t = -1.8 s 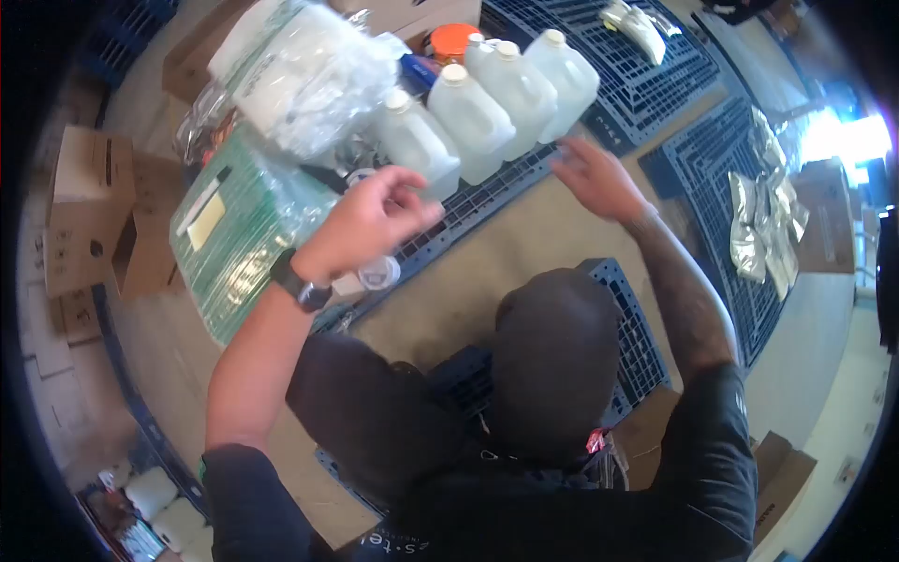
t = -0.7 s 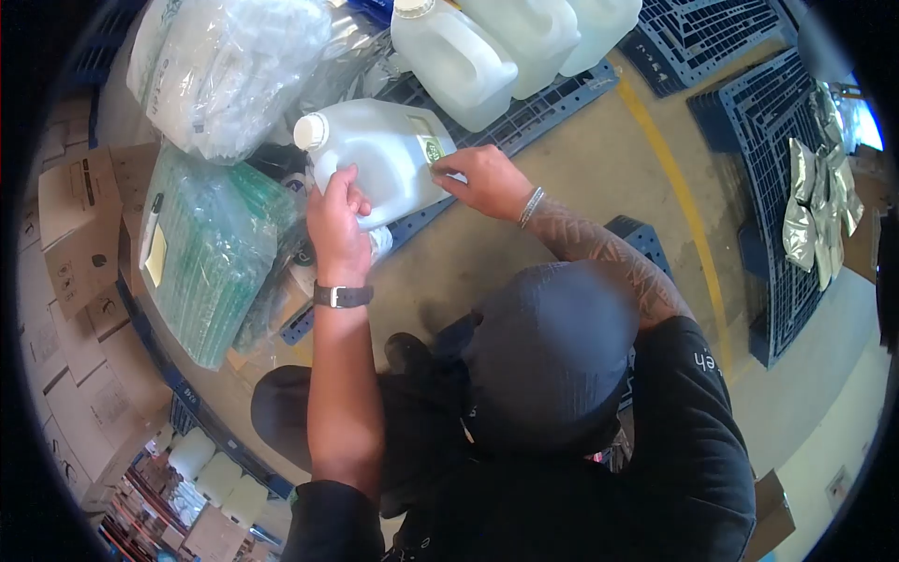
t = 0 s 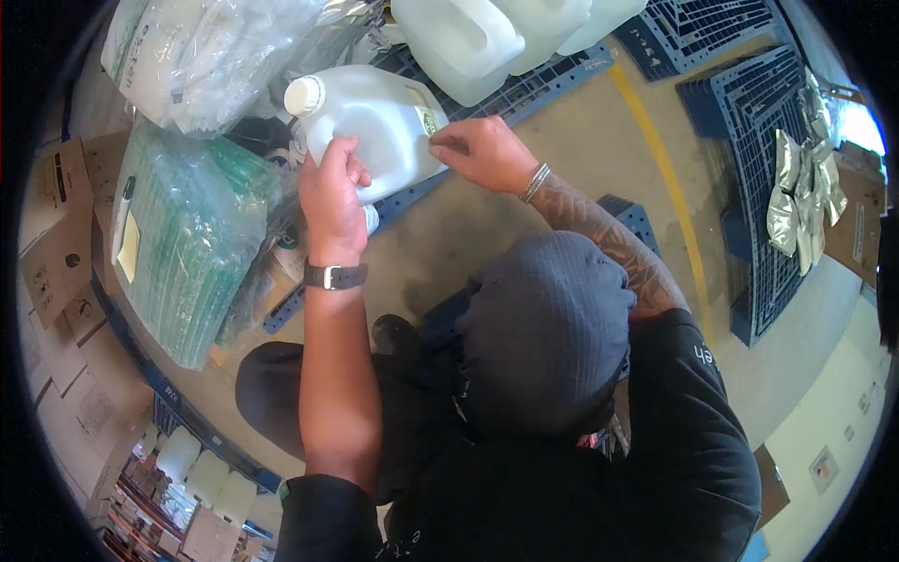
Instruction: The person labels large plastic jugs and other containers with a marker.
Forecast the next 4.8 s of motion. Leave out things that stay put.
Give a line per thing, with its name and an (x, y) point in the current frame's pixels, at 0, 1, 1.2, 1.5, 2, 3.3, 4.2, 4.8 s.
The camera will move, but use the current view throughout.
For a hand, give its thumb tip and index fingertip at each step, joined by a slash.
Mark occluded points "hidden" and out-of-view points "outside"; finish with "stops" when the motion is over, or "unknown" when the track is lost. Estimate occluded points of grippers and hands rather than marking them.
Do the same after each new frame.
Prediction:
translucent plastic jug with white cap: (374, 128) (374, 130) (372, 128) (371, 129) (374, 128) (377, 135) (380, 148) (397, 115)
green and white sticker label: (424, 117) (424, 119) (425, 116) (425, 118) (427, 120) (443, 127) (599, 118) hidden
right hand: (442, 148)/(440, 145) (435, 152)/(434, 147) (439, 150)/(436, 144) (435, 154)/(436, 151) (444, 149)/(449, 144) (452, 136)/(465, 135) (602, 109)/(611, 112) (546, 39)/(557, 61)

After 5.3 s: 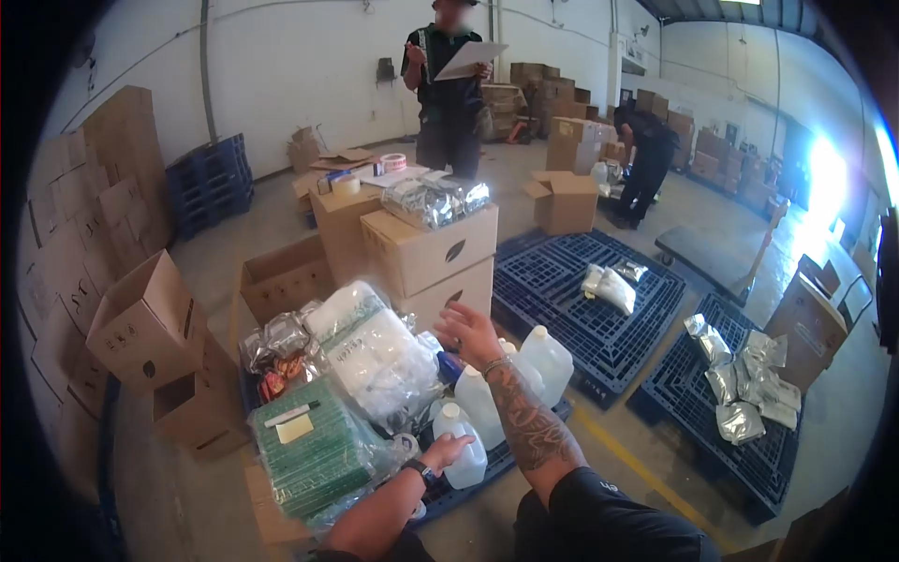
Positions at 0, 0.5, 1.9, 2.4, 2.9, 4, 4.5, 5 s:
left hand: (474, 436)/(471, 444) (466, 452)/(450, 447) (475, 452)/(454, 448) (477, 452)/(453, 447) (477, 451)/(454, 447) (477, 451)/(454, 446) (473, 452)/(447, 439) (460, 423)/(461, 436)
right hand: (450, 313)/(450, 298) (509, 261)/(506, 274) (473, 260)/(468, 247) (471, 266)/(457, 294) (481, 265)/(471, 292) (448, 278)/(478, 305) (490, 371)/(487, 369) (512, 433)/(511, 432)

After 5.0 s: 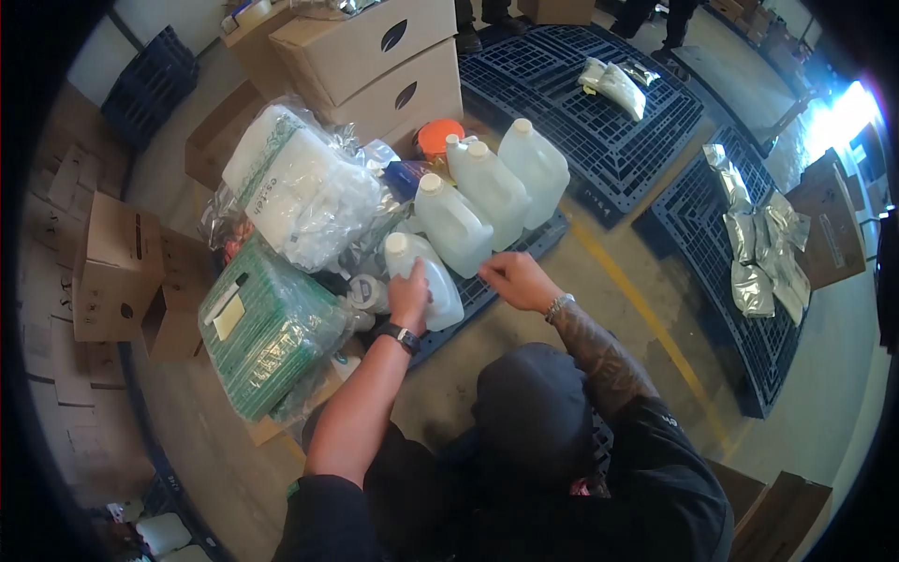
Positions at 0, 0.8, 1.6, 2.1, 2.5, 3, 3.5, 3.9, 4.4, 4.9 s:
translucent plastic jug with white cap: (426, 281) (423, 287) (381, 281) stops
translucent plastic jug with white cap: (454, 226) (461, 253) (463, 265) (458, 266) (457, 258) (456, 249) (460, 297) (464, 270) stops
left hand: (419, 259)/(424, 274) (427, 267)/(398, 255) (457, 250)/(423, 223) (460, 252)/(428, 226) (462, 248)/(432, 221) (465, 256)/(443, 227) (463, 236)/(429, 194) (462, 249)/(435, 225) stops
right hand: (485, 272)/(485, 270) (468, 283)/(475, 267) (709, 487)/(663, 518) outside (325, 363)/(303, 344) (248, 374)/(216, 355) (233, 268)/(179, 243) (477, 249)/(474, 230) (486, 264)/(486, 251) (482, 265)/(479, 254)

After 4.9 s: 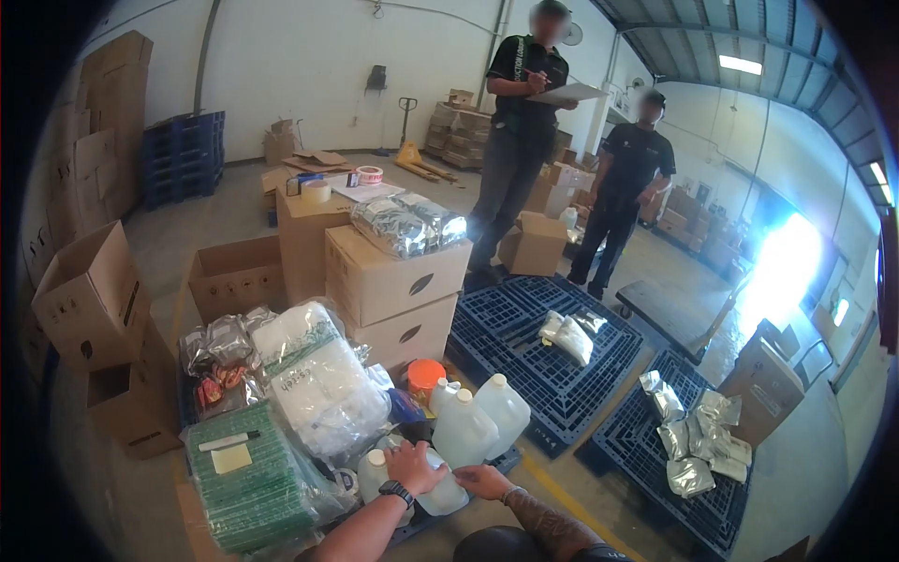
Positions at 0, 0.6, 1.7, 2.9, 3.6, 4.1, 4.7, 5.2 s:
green and white sticker label: hidden hidden (458, 471) (459, 471) (458, 470) (458, 469) (456, 470) (481, 471)
right hand: (458, 481)/(454, 473) (458, 478)/(454, 473) (468, 489)/(465, 486) (467, 488)/(464, 487) (467, 488)/(467, 488) (470, 486)/(469, 483) (468, 479)/(468, 474) (486, 475)/(486, 477)

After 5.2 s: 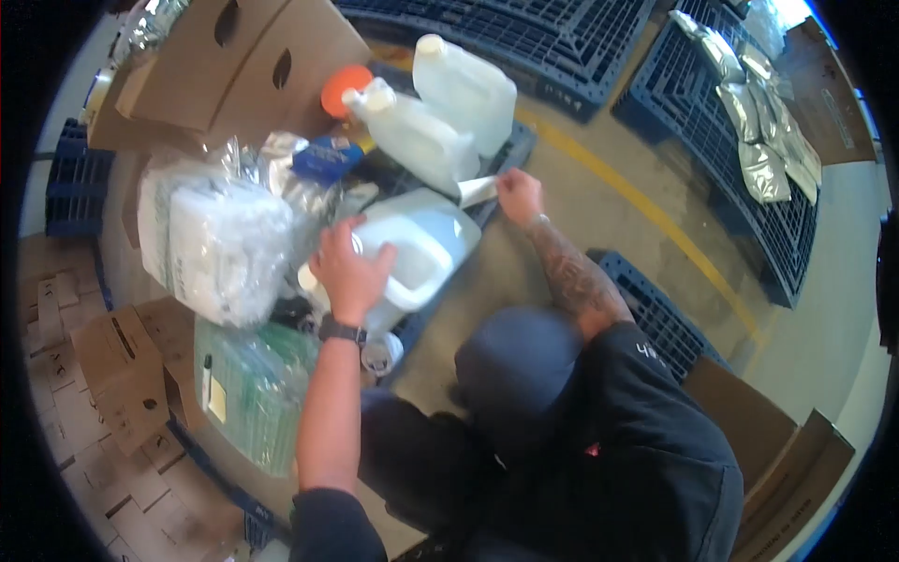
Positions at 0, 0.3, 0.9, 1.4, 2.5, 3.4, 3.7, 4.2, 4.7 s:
translucent plastic jug with white cap: (416, 247) (415, 245) (407, 251) (395, 264) stops
green and white sticker label: (478, 190) (503, 199) (505, 267) (499, 271) hidden hidden hidden hidden hidden
right hand: (486, 193)/(489, 195) (519, 207)/(524, 206) (498, 258)/(517, 247) (489, 262)/(500, 264) (449, 258)/(461, 256) (428, 252)/(439, 249) (423, 249)/(433, 247) (416, 249)/(426, 246) (410, 246)/(419, 243)

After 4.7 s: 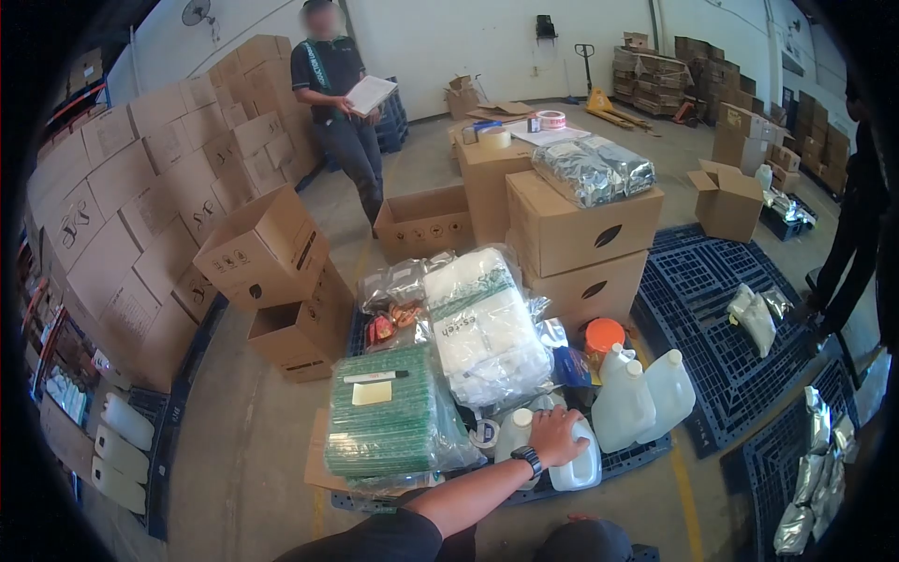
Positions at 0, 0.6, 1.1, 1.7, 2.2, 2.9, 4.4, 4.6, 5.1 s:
translucent plastic jug with white cap: (573, 452) (576, 454) (578, 454) (594, 456) (595, 455) (582, 436) stops
translucent plastic jug with white cap: (622, 406) (622, 406) (622, 406) (622, 406) (622, 403) (621, 451) (609, 458) (609, 457) hidden
left hand: (583, 440)/(578, 418) (583, 441)/(578, 418) (582, 440)/(577, 417) (576, 437)/(576, 417) (573, 435)/(575, 415) (606, 423)/(602, 399) (630, 447)/(633, 425) (631, 448)/(633, 425) unknown
right hand: (564, 455)/(565, 458) (562, 448)/(563, 450) (567, 470)/(566, 473) (580, 505)/(578, 504) (642, 414)/(655, 405) (623, 473)/(635, 463) (648, 472)/(645, 472) stops

